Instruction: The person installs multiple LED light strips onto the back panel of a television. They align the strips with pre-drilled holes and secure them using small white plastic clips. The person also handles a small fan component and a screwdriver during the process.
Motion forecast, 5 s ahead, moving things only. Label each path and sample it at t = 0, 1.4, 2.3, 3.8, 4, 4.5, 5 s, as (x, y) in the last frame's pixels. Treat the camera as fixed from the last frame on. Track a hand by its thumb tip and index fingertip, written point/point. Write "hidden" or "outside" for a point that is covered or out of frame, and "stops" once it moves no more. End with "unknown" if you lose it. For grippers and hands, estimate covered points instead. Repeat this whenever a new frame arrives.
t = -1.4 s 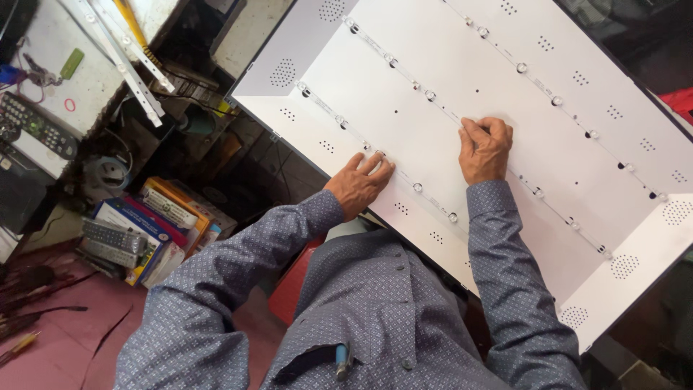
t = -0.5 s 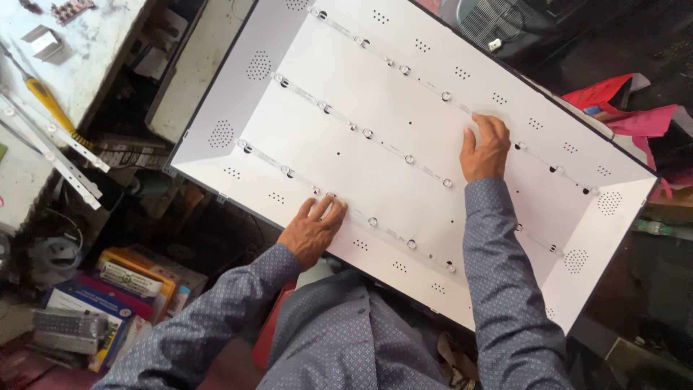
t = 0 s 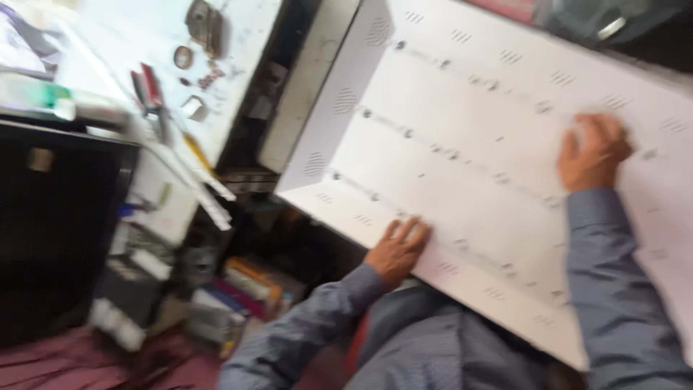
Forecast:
round magnet covered with screws: hidden hidden hidden hidden hidden (225, 311) (339, 205)
left hand: (406, 258)/(424, 232) (387, 265)/(416, 199) outside outside outside outside outside
right hand: (570, 139)/(576, 127) (610, 222)/(608, 211) (289, 319)/(287, 314) (160, 259)/(149, 255) (156, 267)/(142, 262) (198, 335)/(172, 325) (319, 231)/(307, 213)

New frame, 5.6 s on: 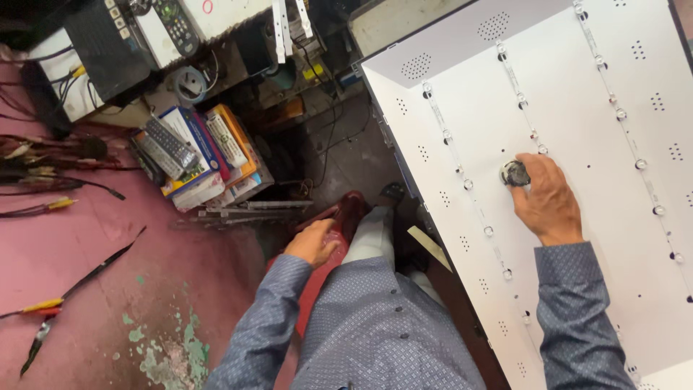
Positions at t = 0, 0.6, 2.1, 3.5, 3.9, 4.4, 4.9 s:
round magnet covered with screws: (515, 173) (516, 195) stops
red plastic stool: (319, 265) (327, 211) stops
green-handled screwdriver: hidden hidden (371, 214) (365, 216) (363, 220) stops
green-handled screwdriver: hidden hidden (377, 212) (377, 212) (377, 212) (377, 212) (357, 210)
blue-handled tool: hidden hidden hidden (361, 245) (357, 264) stops
left hand: (337, 244)/(332, 222) (401, 205)/(398, 198) (368, 211)/(383, 221) (364, 210)/(376, 213) (360, 209)/(378, 216) (366, 212)/(379, 216) (367, 210)/(379, 212)
right hand: (512, 187)/(521, 154) (362, 271)/(358, 257) (370, 228)/(376, 222) (372, 236)/(377, 233) (352, 215)/(360, 212) (371, 223)/(376, 214) (355, 218)/(357, 210)

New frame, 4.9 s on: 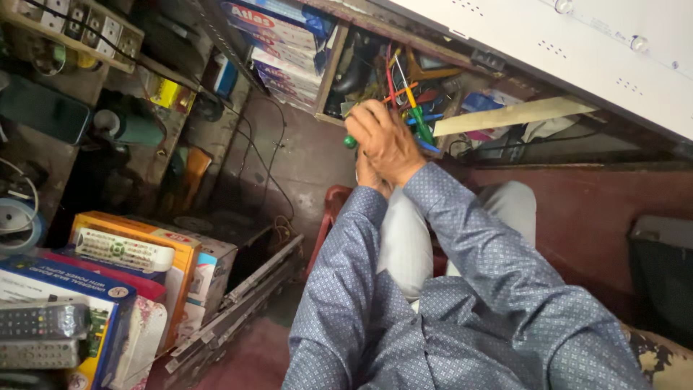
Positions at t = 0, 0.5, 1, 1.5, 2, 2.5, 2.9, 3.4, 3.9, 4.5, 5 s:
green screwdriver with yellow sleeve: (414, 105) (414, 105) (414, 105) (429, 120) (499, 203) hidden hidden hidden hidden hidden hidden
wooden tool drawer: (392, 85) (395, 91) (390, 98) (390, 92) (380, 115) hidden hidden hidden hidden hidden hidden
green-handled screwdriver: (352, 139) (349, 130) (340, 124) (340, 124) (340, 124) hidden hidden hidden hidden hidden hidden
left hand: (364, 141)/(378, 133) (371, 143)/(386, 134) (360, 142)/(373, 141) (359, 142)/(372, 141) (362, 91)/(371, 87) (441, 132)/(430, 136) outside outside outside outside outside
right hand: (360, 142)/(351, 127) (366, 121)/(353, 108) (444, 107)/(466, 84) (409, 134)/(420, 132) (470, 248)/(468, 227) unknown

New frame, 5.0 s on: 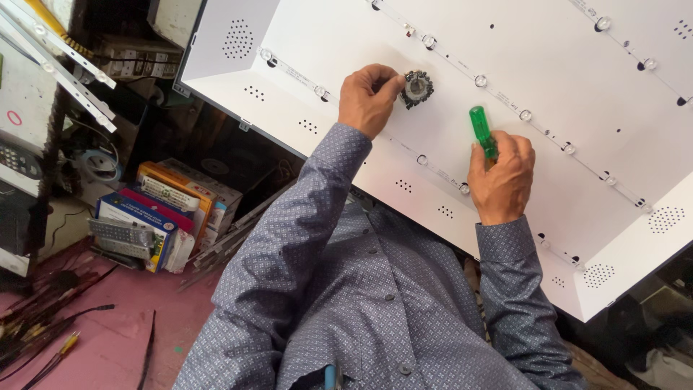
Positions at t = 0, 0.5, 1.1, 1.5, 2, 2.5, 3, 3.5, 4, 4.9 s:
green screwdriver with yellow sleeve: (484, 134) (512, 144) (460, 176) (448, 179) (463, 178) (455, 171) (418, 161) (404, 155) (383, 152) (376, 150)
small screw: (403, 81) (377, 133) (392, 161) (384, 166) (387, 164) (398, 152) (374, 145) (365, 142) (355, 144) (347, 141)
left hand: (400, 80)/(400, 84) (368, 133)/(368, 129) (383, 161)/(387, 157) (385, 164)/(388, 159) (379, 163)/(381, 145) (369, 130)/(372, 124) (365, 129)/(371, 124) (362, 129)/(368, 125) (359, 128)/(364, 128) (358, 124)/(360, 122)
right hand: (476, 148)/(491, 137) (499, 162)/(514, 152) (460, 170)/(537, 160) (442, 175)/(513, 166) (460, 173)/(526, 169) (448, 172)/(503, 167) (413, 165)/(451, 154) (401, 158)/(428, 145) (381, 157)/(404, 130) (389, 156)/(397, 135)

